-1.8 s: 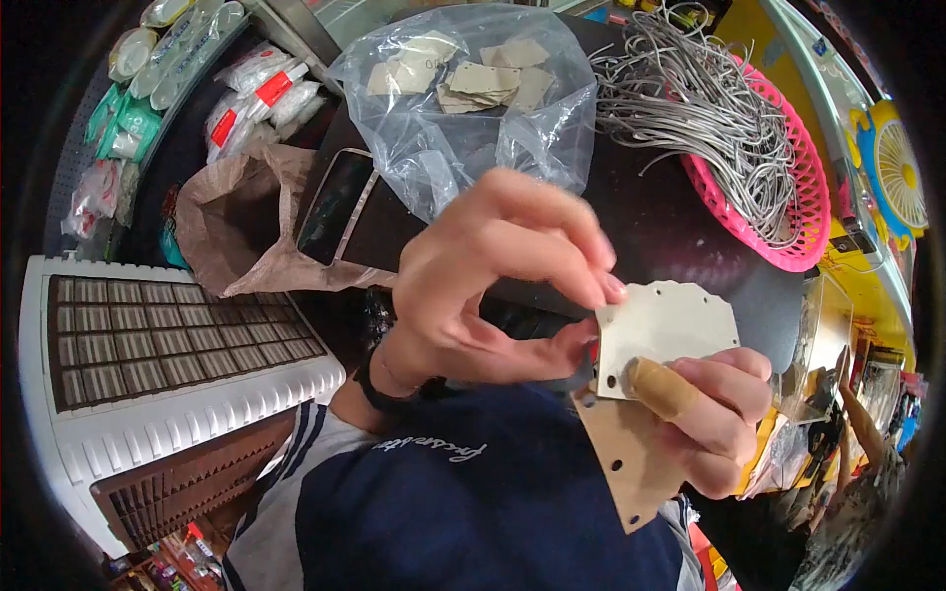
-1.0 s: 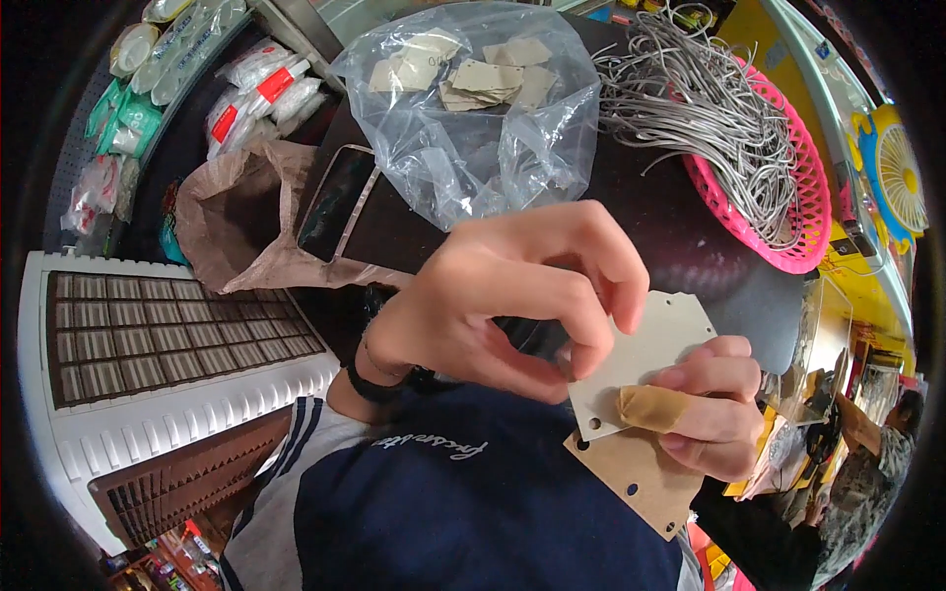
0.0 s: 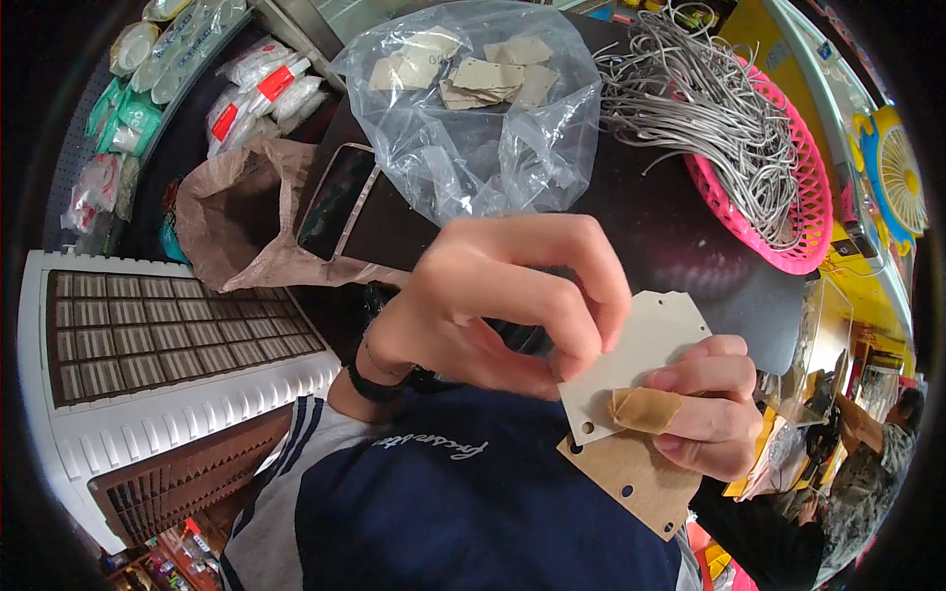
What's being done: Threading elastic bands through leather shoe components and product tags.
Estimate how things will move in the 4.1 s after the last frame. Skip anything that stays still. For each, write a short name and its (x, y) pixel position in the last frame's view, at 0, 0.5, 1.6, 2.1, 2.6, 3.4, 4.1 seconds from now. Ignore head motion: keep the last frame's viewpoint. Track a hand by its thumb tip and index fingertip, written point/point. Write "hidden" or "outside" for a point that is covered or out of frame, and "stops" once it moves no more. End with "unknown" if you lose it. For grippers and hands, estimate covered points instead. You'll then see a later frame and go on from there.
brown printed kraft tag: (636, 477) (633, 478) (655, 466) (658, 456) (722, 258) (662, 251) (627, 251)
beige perforated leather piece: (636, 365) (631, 366) (652, 350) (652, 344) (643, 258) (605, 228) (580, 232)
left hand: (591, 387)/(566, 370) (591, 374)/(560, 366) (571, 383)/(596, 306) (578, 353)/(594, 276) (596, 210)/(607, 183) (611, 285)/(621, 191) (593, 298)/(603, 184)
right hand: (619, 430)/(662, 444) (618, 438)/(655, 448) (639, 428)/(678, 437) (639, 433)/(669, 425) (686, 269)/(715, 243) (664, 265)/(711, 222) (619, 304)/(660, 238)

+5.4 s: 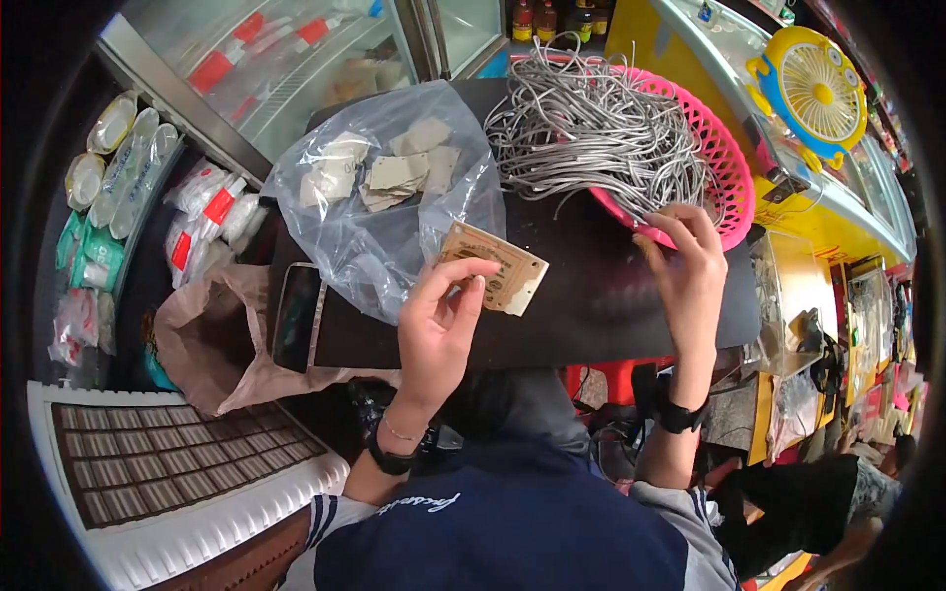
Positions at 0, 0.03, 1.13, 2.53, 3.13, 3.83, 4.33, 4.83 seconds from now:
brown printed kraft tag: (491, 267) (488, 266) (481, 278) (263, 288) (265, 287) (362, 315) (428, 321) (435, 331)
beige perforated leather piece: (525, 293) (522, 291) (518, 309) hidden hidden (414, 346) (480, 367) (487, 384)
grey elastic cord: hidden hidden hidden (352, 402) (385, 399) (451, 341) (521, 271) (519, 271)
left hand: (481, 284)/(479, 246) (479, 283)/(481, 251) (497, 302)/(491, 266) (328, 308)/(265, 281) (326, 311)/(262, 283) (386, 333)/(366, 307) (463, 353)/(442, 316) (472, 366)/(451, 332)
right hand: (650, 241)/(659, 219) (647, 239)/(655, 218) (626, 222)/(633, 211) (286, 504)/(271, 495) (308, 523)/(293, 517) (479, 330)/(478, 313) (517, 355)/(511, 334) (509, 361)/(506, 341)

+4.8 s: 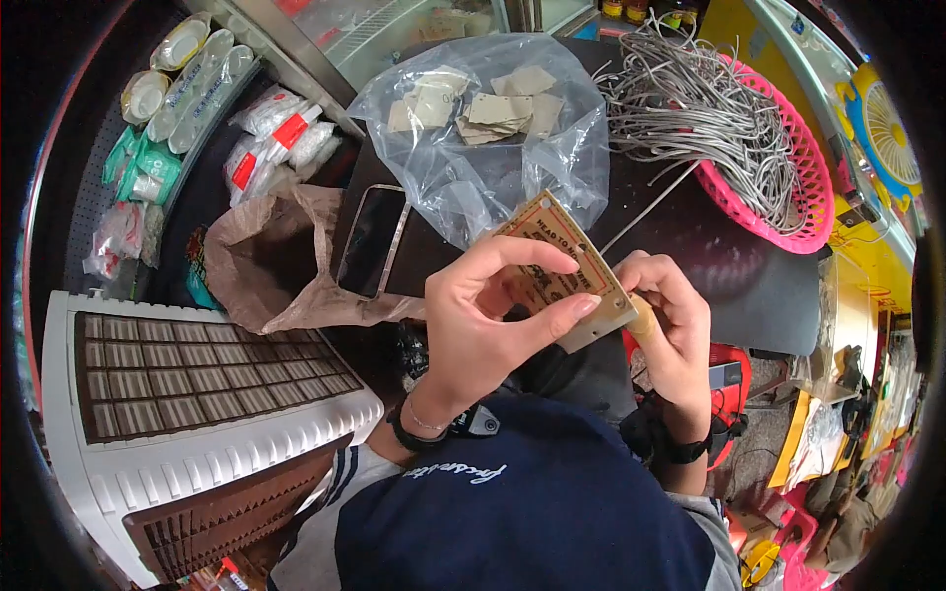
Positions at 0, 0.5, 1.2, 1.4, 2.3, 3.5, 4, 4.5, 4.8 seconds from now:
brown printed kraft tag: (553, 259) (553, 265) (546, 253) (544, 242) (545, 246) (402, 203) (298, 311) (314, 250) (256, 244)
beige perforated leather piece: (599, 324) (598, 326) (594, 294) hidden hidden hidden hidden hidden hidden
grey elastic cord: (641, 216) (641, 215) (642, 216) (649, 206) (654, 198) (519, 325) (421, 362) (424, 295) (411, 277)
left hand: (585, 303)/(571, 262) (583, 306)/(570, 265) (568, 287)/(554, 259) (570, 284)/(548, 243) (580, 277)/(564, 233) (446, 212)/(399, 184) (348, 328)/(261, 309) (361, 267)/(353, 242) (281, 233)/(274, 221)
right hand: (618, 306)/(616, 286) (616, 312)/(619, 292) (615, 296)/(624, 268) (615, 288)/(618, 264) (606, 271)/(617, 253) (711, 548)/(684, 562) (537, 411)/(562, 346) (467, 340)/(471, 375) (548, 327)/(543, 362)

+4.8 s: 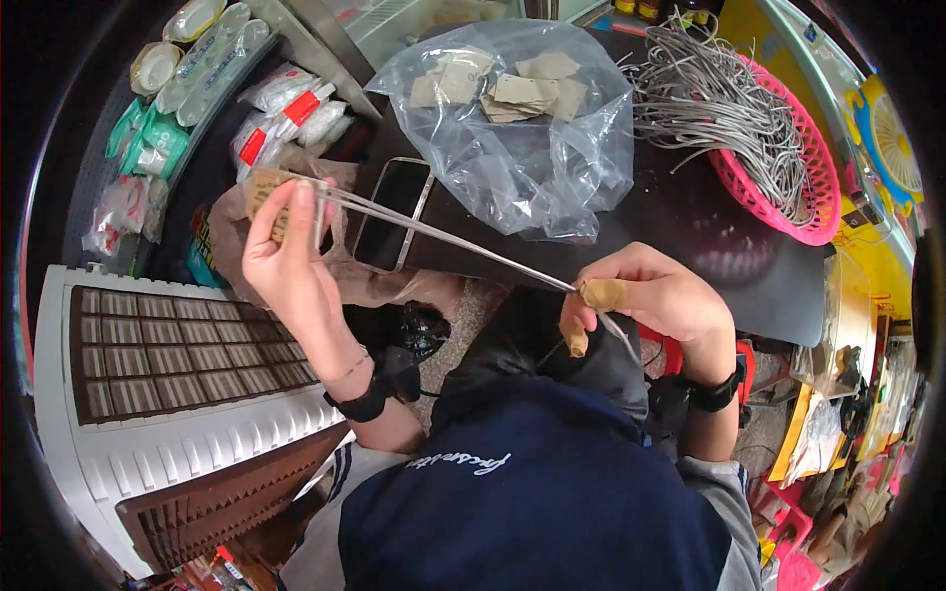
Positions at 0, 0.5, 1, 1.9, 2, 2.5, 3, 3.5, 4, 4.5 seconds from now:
brown printed kraft tag: (278, 204) (246, 212) (252, 209) (469, 206) (468, 204) (477, 191) (290, 185) (475, 188) (538, 211) (559, 233)
grey elastic cord: (451, 239) (449, 239) (454, 239) (575, 248) (575, 248) (554, 263) (461, 228) (571, 271) (605, 267) (607, 272)
left hand: (306, 193)/(299, 181) (264, 193)/(253, 188) (276, 188)/(253, 183) (538, 240)/(542, 215) (532, 233)/(536, 207) (541, 227)/(514, 179) (314, 164)/(289, 153) (550, 232)/(519, 193) (574, 266)/(573, 244) (595, 288)/(587, 211)
right hand: (590, 294)/(582, 331) (607, 291)/(611, 328) (619, 295)/(627, 327) (570, 276)/(587, 250) (570, 285)/(585, 257) (569, 281)/(551, 293) (602, 297)/(594, 322) (575, 292)/(588, 224) (629, 271)/(626, 250) (619, 286)/(628, 273)

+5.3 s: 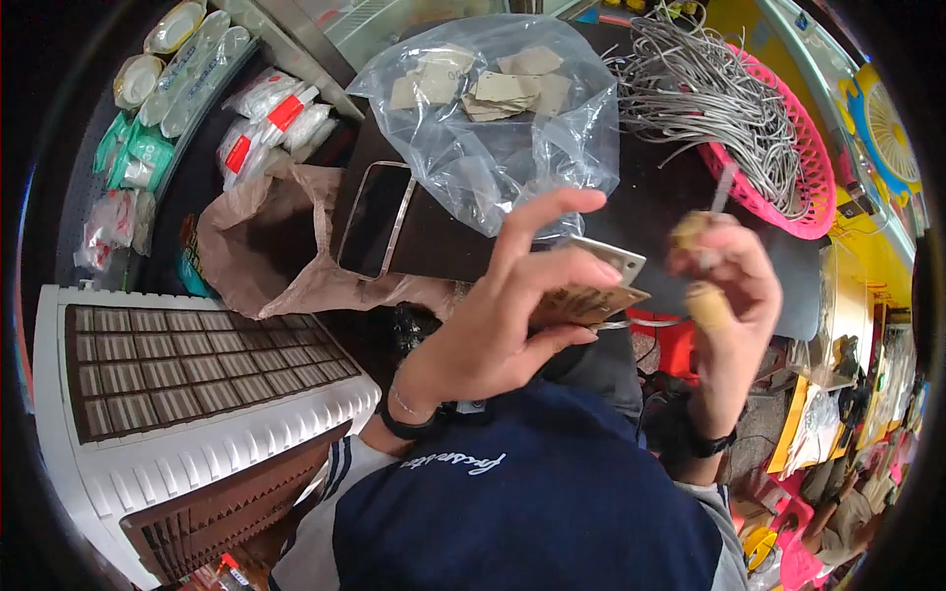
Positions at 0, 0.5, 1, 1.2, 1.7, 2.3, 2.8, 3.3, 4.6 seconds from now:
brown printed kraft tag: (584, 303) (565, 315) (564, 327) (567, 329) (565, 325) (573, 300) (561, 294) (541, 264) (542, 231)
beige perforated leather piece: (609, 262) (580, 255) (575, 266) (583, 270) (591, 272) (592, 239) (593, 254) (598, 260) hidden
grey elastic cord: (633, 322) (624, 325) (618, 343) (619, 355) (620, 360) (611, 326) (719, 244) (583, 313) (610, 248)
left hand: (588, 337)/(614, 271) (592, 346)/(564, 292) (590, 359)/(528, 306) (594, 368)/(527, 303) (594, 376)/(527, 281) (590, 344)/(584, 265) (571, 347)/(569, 247) (565, 354)/(536, 193) (572, 277)/(533, 189)
right hand: (680, 288)/(699, 235) (653, 278)/(651, 247) (635, 310)/(619, 287) (624, 318)/(618, 288) (607, 319)/(596, 297) (618, 297)/(608, 273) (869, 206)/(860, 176) (600, 326)/(616, 282) (641, 268)/(642, 245)

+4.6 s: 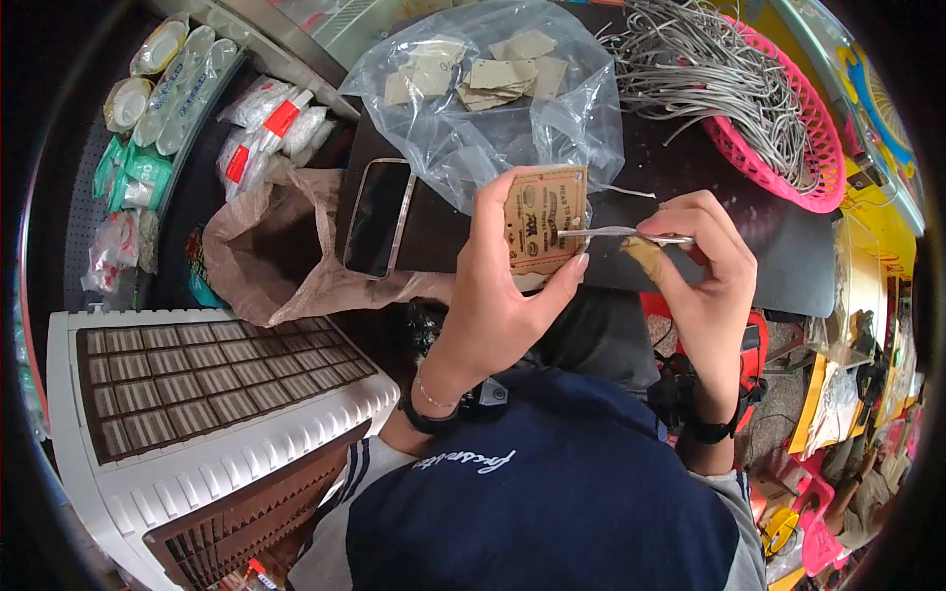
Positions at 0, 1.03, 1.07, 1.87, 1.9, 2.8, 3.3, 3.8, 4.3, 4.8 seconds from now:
brown printed kraft tag: (545, 219) (565, 224) (566, 224) (604, 252) (608, 254) (600, 291) (546, 261) (529, 246) (523, 341) (530, 382)
beige perforated leather piece: hidden (541, 176) (542, 176) (578, 190) (580, 190) (611, 247) (589, 224) (582, 238) (612, 312) (561, 337)
grey elastic cord: (618, 232) (608, 221) (607, 221) (621, 193) (623, 192) (676, 234) (670, 250) (592, 208) (664, 410) (665, 396)
left hand: (580, 264)/(533, 175) (587, 260)/(551, 176) (589, 260)/(552, 177) (597, 271)/(611, 212) (594, 269)/(618, 217) (580, 326)/(612, 265) (580, 317)/(547, 208) (566, 318)/(523, 192) (599, 416)/(484, 286) (587, 409)/(506, 374)
right hand: (651, 251)/(651, 227) (618, 246)/(623, 225) (617, 245)/(623, 225) (632, 253)/(634, 221) (634, 254)/(634, 221) (748, 193)/(733, 181) (792, 268)/(773, 266) (648, 222)/(628, 224) outside/(785, 557) (779, 356)/(779, 338)

